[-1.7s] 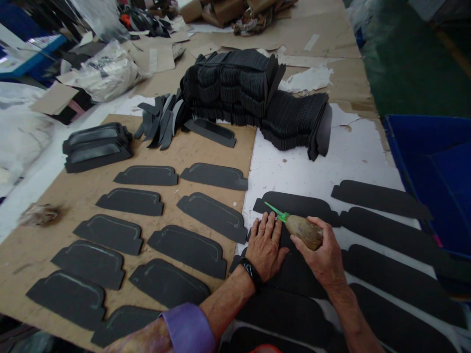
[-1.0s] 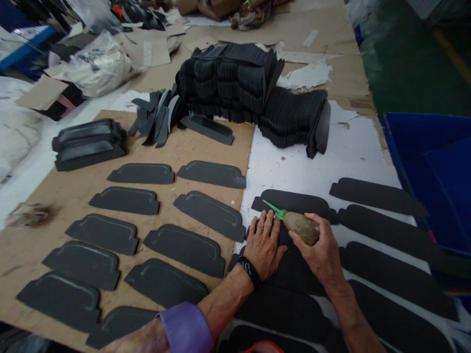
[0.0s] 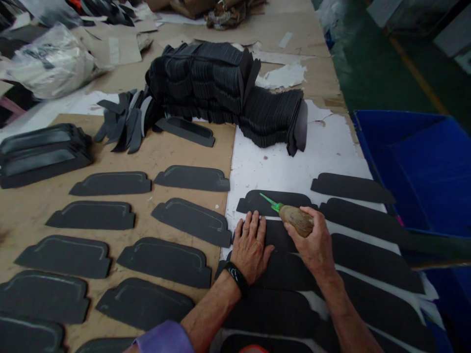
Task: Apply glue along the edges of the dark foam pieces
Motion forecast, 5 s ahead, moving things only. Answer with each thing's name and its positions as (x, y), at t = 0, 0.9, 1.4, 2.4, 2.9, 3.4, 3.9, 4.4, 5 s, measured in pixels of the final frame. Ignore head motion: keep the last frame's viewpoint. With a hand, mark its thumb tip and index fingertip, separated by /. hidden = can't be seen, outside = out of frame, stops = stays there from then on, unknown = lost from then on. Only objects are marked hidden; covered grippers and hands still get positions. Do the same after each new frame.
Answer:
glue squeeze bottle with green nozzle: (295, 219) (337, 228) (347, 233) (352, 244) (350, 229) (348, 232) (331, 228) (347, 233) (357, 247)
right hand: (290, 223)/(301, 209) (329, 230)/(344, 219) (338, 234)/(355, 224) (344, 245)/(361, 235) (341, 230)/(358, 222) (339, 234)/(356, 225) (323, 230)/(338, 220) (337, 232)/(354, 226) (361, 248)/(365, 240)

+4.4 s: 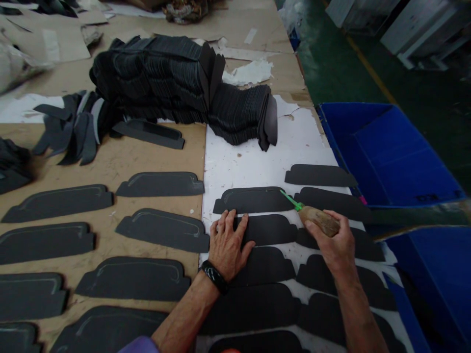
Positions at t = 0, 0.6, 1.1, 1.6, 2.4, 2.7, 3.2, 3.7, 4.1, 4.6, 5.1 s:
glue squeeze bottle with green nozzle: (317, 220) (325, 232) (313, 249) (303, 255) (272, 262) (270, 261) (271, 261) (274, 262) (276, 263) (281, 263) (277, 265)
left hand: (251, 240)/(248, 216) (256, 246)/(248, 217) (253, 244)/(247, 220) (251, 277)/(250, 252) (255, 287)/(249, 257) (255, 287)/(250, 256) unknown
right hand: (308, 221)/(323, 213) (327, 233)/(331, 224) (315, 253)/(321, 240) (298, 262)/(305, 242) (265, 273)/(275, 247) (264, 271)/(273, 246) (264, 270)/(273, 245) (266, 272)/(277, 246) (267, 274)/(278, 248) (272, 274)/(283, 248) (269, 276)/(279, 249)

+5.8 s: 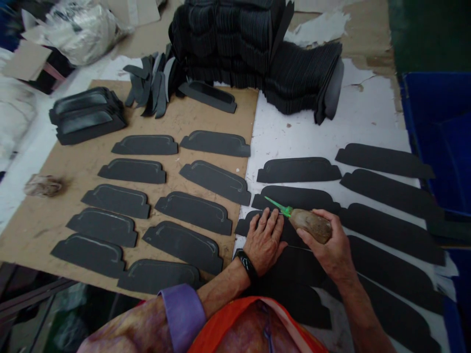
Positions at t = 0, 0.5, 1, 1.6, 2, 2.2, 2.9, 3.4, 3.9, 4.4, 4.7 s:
glue squeeze bottle with green nozzle: (309, 225) (309, 225) (307, 223) (307, 223) (305, 220) (306, 217) (328, 222) (355, 230) (371, 235) (371, 241) (371, 248)
right hand: (300, 230)/(314, 213) (300, 230)/(313, 213) (299, 229)/(312, 212) (298, 228)/(311, 212) (298, 225)/(311, 209) (299, 221)/(312, 206) (321, 225)/(336, 212) (347, 231)/(364, 221) (360, 236)/(381, 228) (361, 241)/(383, 234) (360, 246)/(382, 240)

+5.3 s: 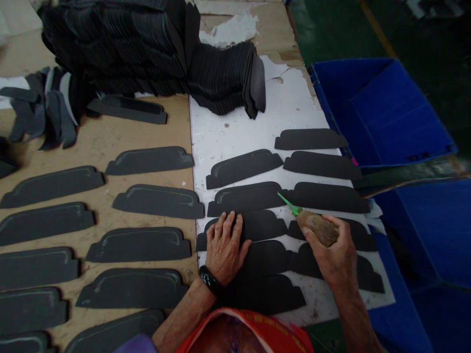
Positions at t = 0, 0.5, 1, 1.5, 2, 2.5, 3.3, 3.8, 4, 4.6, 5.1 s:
glue squeeze bottle with green nozzle: (316, 227) (313, 215) (296, 222) (274, 209) (274, 211) (261, 248) (249, 252) (250, 245) (254, 244) (277, 245) (300, 246)
left hand: (247, 238)/(242, 217) (247, 239)/(242, 217) (249, 242)/(243, 219) (245, 243)/(242, 220) (236, 261)/(241, 245) (244, 274)/(240, 248) (245, 274)/(240, 250) (244, 274)/(240, 248) (243, 273)/(240, 248) (243, 271)/(240, 247) (242, 269)/(239, 245)
right hand: (307, 228)/(323, 217) (305, 218)/(320, 209) (303, 225)/(303, 212) (280, 211)/(278, 200) (280, 212)/(279, 202) (256, 259)/(265, 234) (244, 261)/(250, 237) (245, 253)/(252, 232) (249, 252)/(257, 232) (271, 252)/(281, 233) (293, 251)/(304, 233)

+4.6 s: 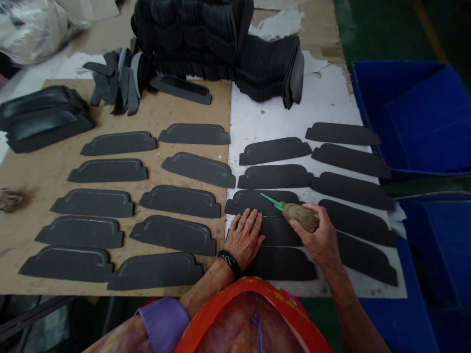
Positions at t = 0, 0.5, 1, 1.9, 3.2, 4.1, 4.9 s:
glue squeeze bottle with green nozzle: (300, 216) (320, 220) (332, 224) (335, 239) (334, 236) (323, 251) (286, 254)
left hand: (263, 236)/(262, 216) (262, 235)/(262, 215) (262, 234)/(262, 215) (262, 234)/(262, 215) (264, 236)/(264, 216) (264, 240)/(268, 232) (247, 268)/(254, 253)
right hand: (294, 220)/(304, 207) (314, 223)/(326, 211) (324, 225)/(338, 215) (327, 240)/(341, 230) (339, 239)/(339, 226) (327, 255)/(328, 239) (281, 263)/(287, 241)

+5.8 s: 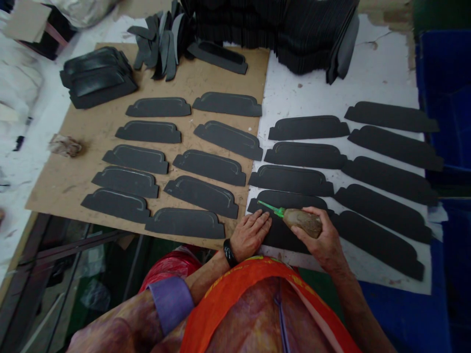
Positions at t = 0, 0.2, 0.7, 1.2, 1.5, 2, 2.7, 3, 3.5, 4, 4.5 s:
glue squeeze bottle with green nozzle: (302, 222) (303, 219) (306, 218) (317, 222) (325, 225) (339, 230) (361, 239) (363, 241) (366, 245) (364, 247) (363, 254)
right hand: (295, 226)/(304, 211) (296, 223)/(306, 208) (300, 222)/(311, 209) (312, 225)/(321, 212) (317, 228)/(329, 216) (332, 232)/(344, 222) (352, 239)/(368, 231) (354, 240)/(371, 234) (356, 243)/(374, 237) (353, 245)/(375, 240) (353, 252)/(374, 247)

